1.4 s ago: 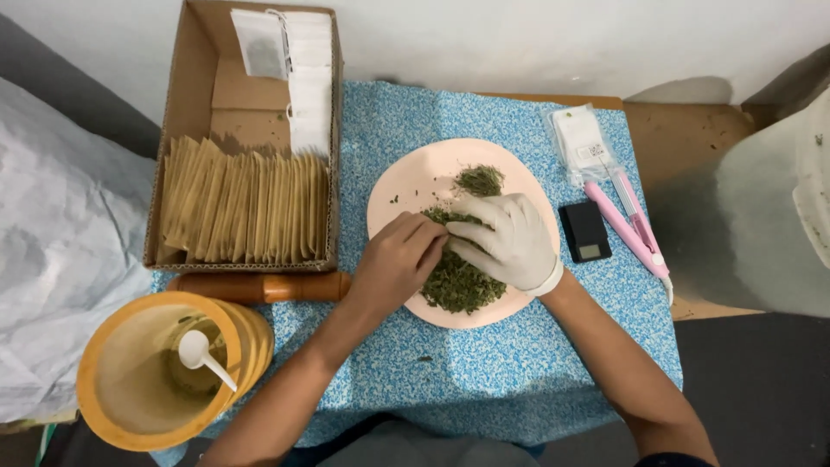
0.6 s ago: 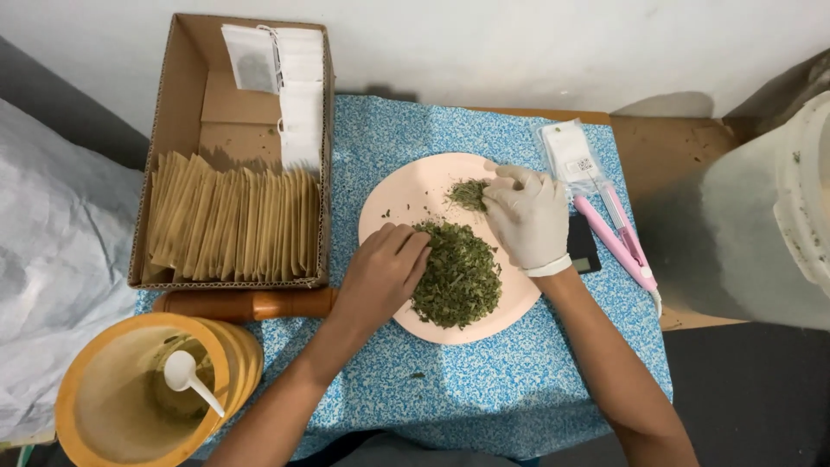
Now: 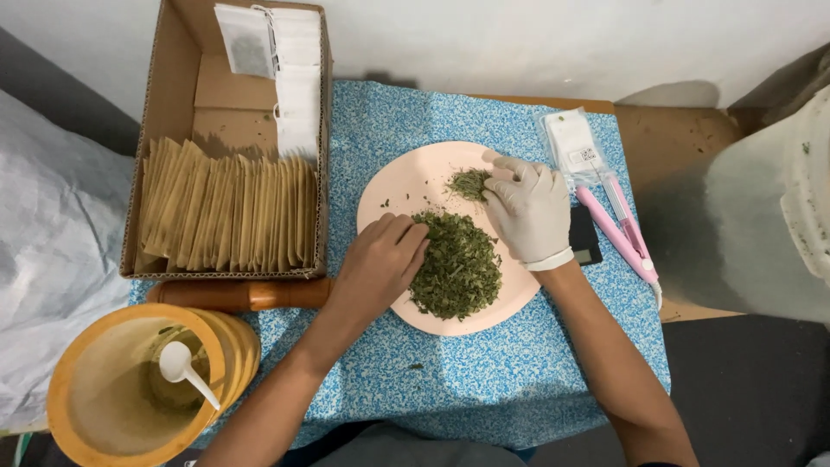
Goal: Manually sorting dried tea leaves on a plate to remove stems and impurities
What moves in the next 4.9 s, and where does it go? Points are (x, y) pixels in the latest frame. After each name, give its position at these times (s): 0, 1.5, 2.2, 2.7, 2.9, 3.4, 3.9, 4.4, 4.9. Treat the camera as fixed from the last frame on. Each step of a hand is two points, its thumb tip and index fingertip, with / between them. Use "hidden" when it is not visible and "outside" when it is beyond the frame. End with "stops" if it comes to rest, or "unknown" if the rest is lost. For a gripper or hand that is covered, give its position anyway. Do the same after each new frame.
left hand: (425, 241)/(426, 237) (420, 256)/(428, 245) (427, 273)/(425, 266) (419, 257)/(422, 258) (413, 248)/(419, 250) (417, 248)/(421, 246) (416, 245)/(421, 240) (414, 243)/(420, 240) (433, 246)/(438, 249)
right hand: (487, 190)/(488, 190) (440, 278)/(437, 274) (444, 261)/(442, 254) (445, 256)/(441, 248) (442, 253)/(438, 245) (447, 259)/(453, 246) (448, 252)/(453, 244) (442, 242)/(440, 236) (441, 247)/(443, 240)

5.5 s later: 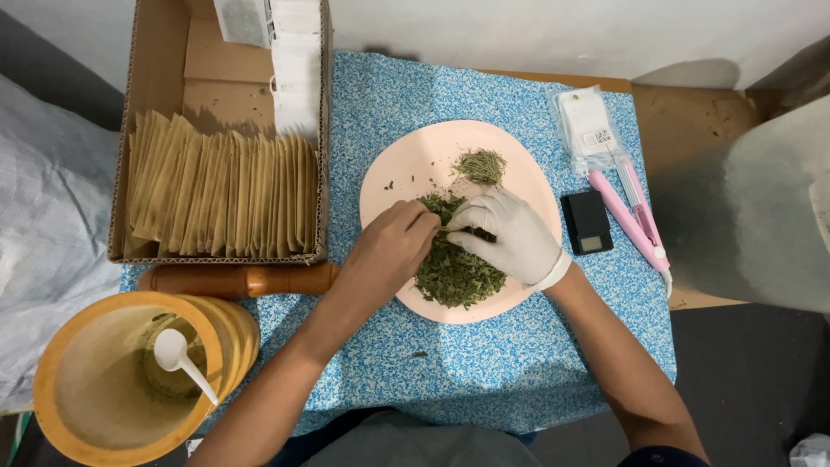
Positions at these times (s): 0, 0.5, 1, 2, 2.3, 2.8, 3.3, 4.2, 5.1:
right hand: (447, 236)/(451, 228) (446, 232)/(446, 224) (473, 197)/(471, 191) (501, 171)/(509, 168) (468, 203)/(466, 200) (448, 228)/(443, 219) (453, 225)/(447, 219) (452, 220)/(451, 213) (491, 183)/(496, 179)

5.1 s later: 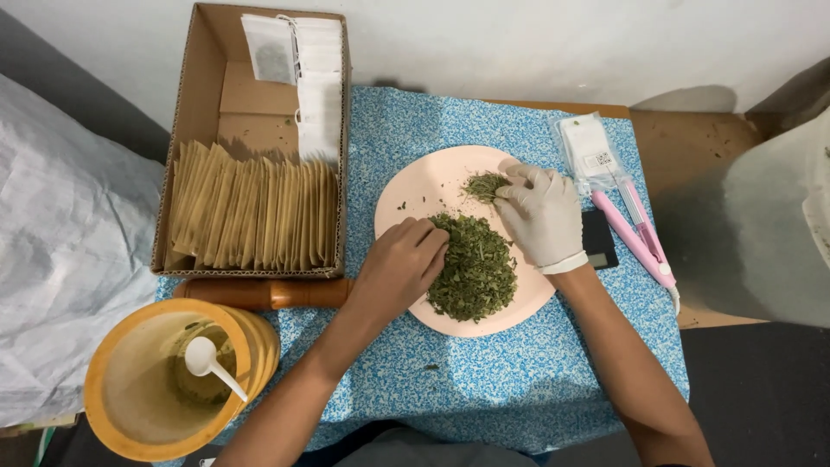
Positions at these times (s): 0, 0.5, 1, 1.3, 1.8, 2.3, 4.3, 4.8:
left hand: (444, 245)/(445, 244) (434, 246)/(440, 243) (438, 255)/(440, 254) (443, 266)/(442, 262) (441, 266)/(445, 256) (446, 264)/(452, 253) outside (609, 163)/(699, 118)
right hand: (498, 203)/(502, 199) (493, 202)/(506, 202) (463, 258)/(464, 246) (455, 265)/(460, 255) (467, 258)/(467, 257) (476, 256)/(469, 247) (516, 287)/(505, 267) (513, 280)/(504, 262)

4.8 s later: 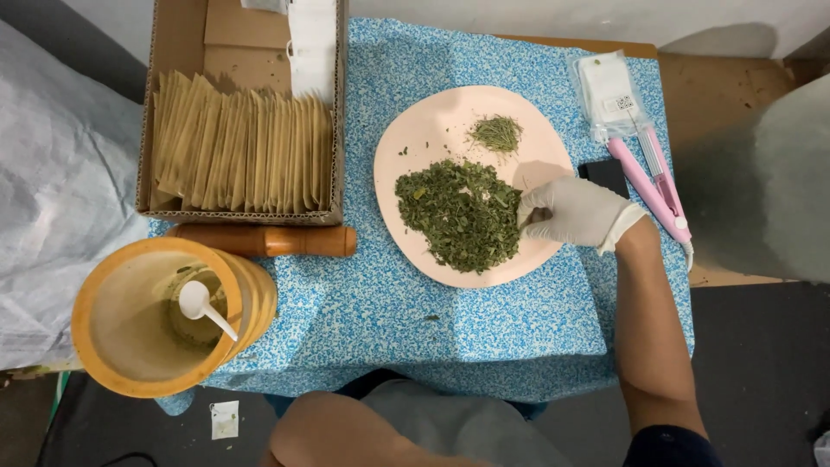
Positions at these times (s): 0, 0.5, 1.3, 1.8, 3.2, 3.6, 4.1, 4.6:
right hand: (517, 234)/(509, 215) (515, 232)/(508, 216) (512, 235)/(509, 227) (509, 235)/(509, 226) (500, 185)/(491, 182) (526, 137)/(526, 133) (523, 129)/(529, 130) (454, 195)/(456, 187)

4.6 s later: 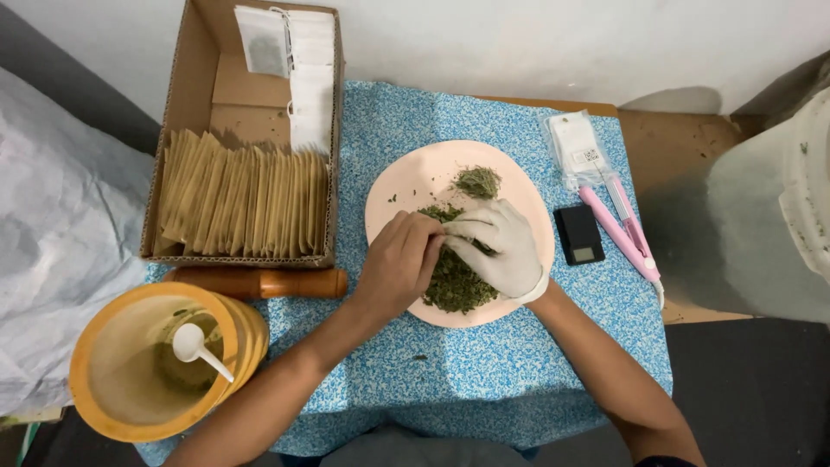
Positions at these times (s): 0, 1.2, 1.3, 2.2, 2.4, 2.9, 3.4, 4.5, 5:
left hand: (444, 236)/(444, 237) (430, 217)/(433, 221) (436, 220)/(439, 222) (448, 235)/(448, 231) (446, 233)/(446, 230) (439, 226)/(441, 226) (439, 225)/(440, 226) (442, 230)/(442, 229) (439, 223)/(441, 220)
right hand: (441, 238)/(443, 231) (457, 229)/(448, 222) (458, 230)/(449, 222) (460, 231)/(450, 220) (458, 233)/(448, 223) (460, 220)/(458, 212) (464, 214)/(461, 206) (500, 179)/(500, 179) (493, 189)/(478, 180)

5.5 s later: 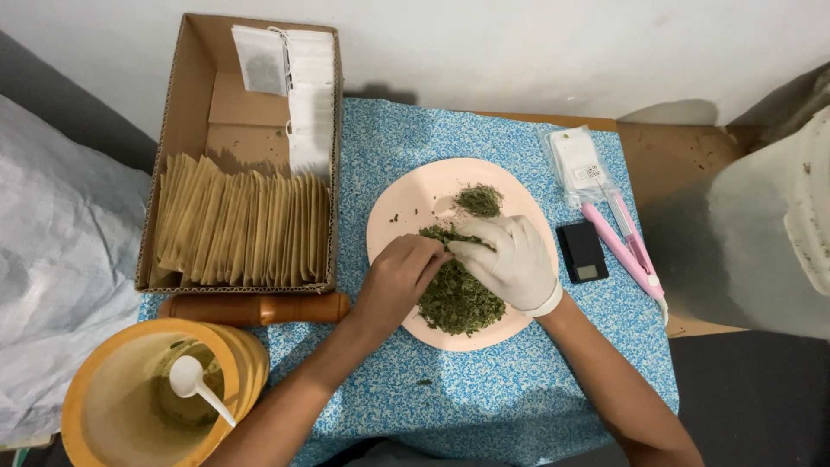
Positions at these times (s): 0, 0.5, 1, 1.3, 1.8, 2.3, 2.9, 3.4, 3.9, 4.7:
left hand: (447, 253)/(442, 259) (439, 245)/(440, 236) (417, 242)/(426, 232) (416, 246)/(426, 238) (446, 280)/(444, 267) (436, 266)/(439, 265) (437, 260)/(441, 257) (452, 261)/(445, 263) (461, 270)/(461, 269) (457, 265)/(451, 268)
right hand: (458, 246)/(449, 240) (489, 208)/(487, 206) (505, 198)/(505, 197) (504, 195)/(506, 190) (461, 250)/(462, 245) (470, 255)/(470, 252) (510, 280)/(504, 263) (495, 283)/(489, 269) (476, 279)/(466, 271) (465, 277)/(461, 265)

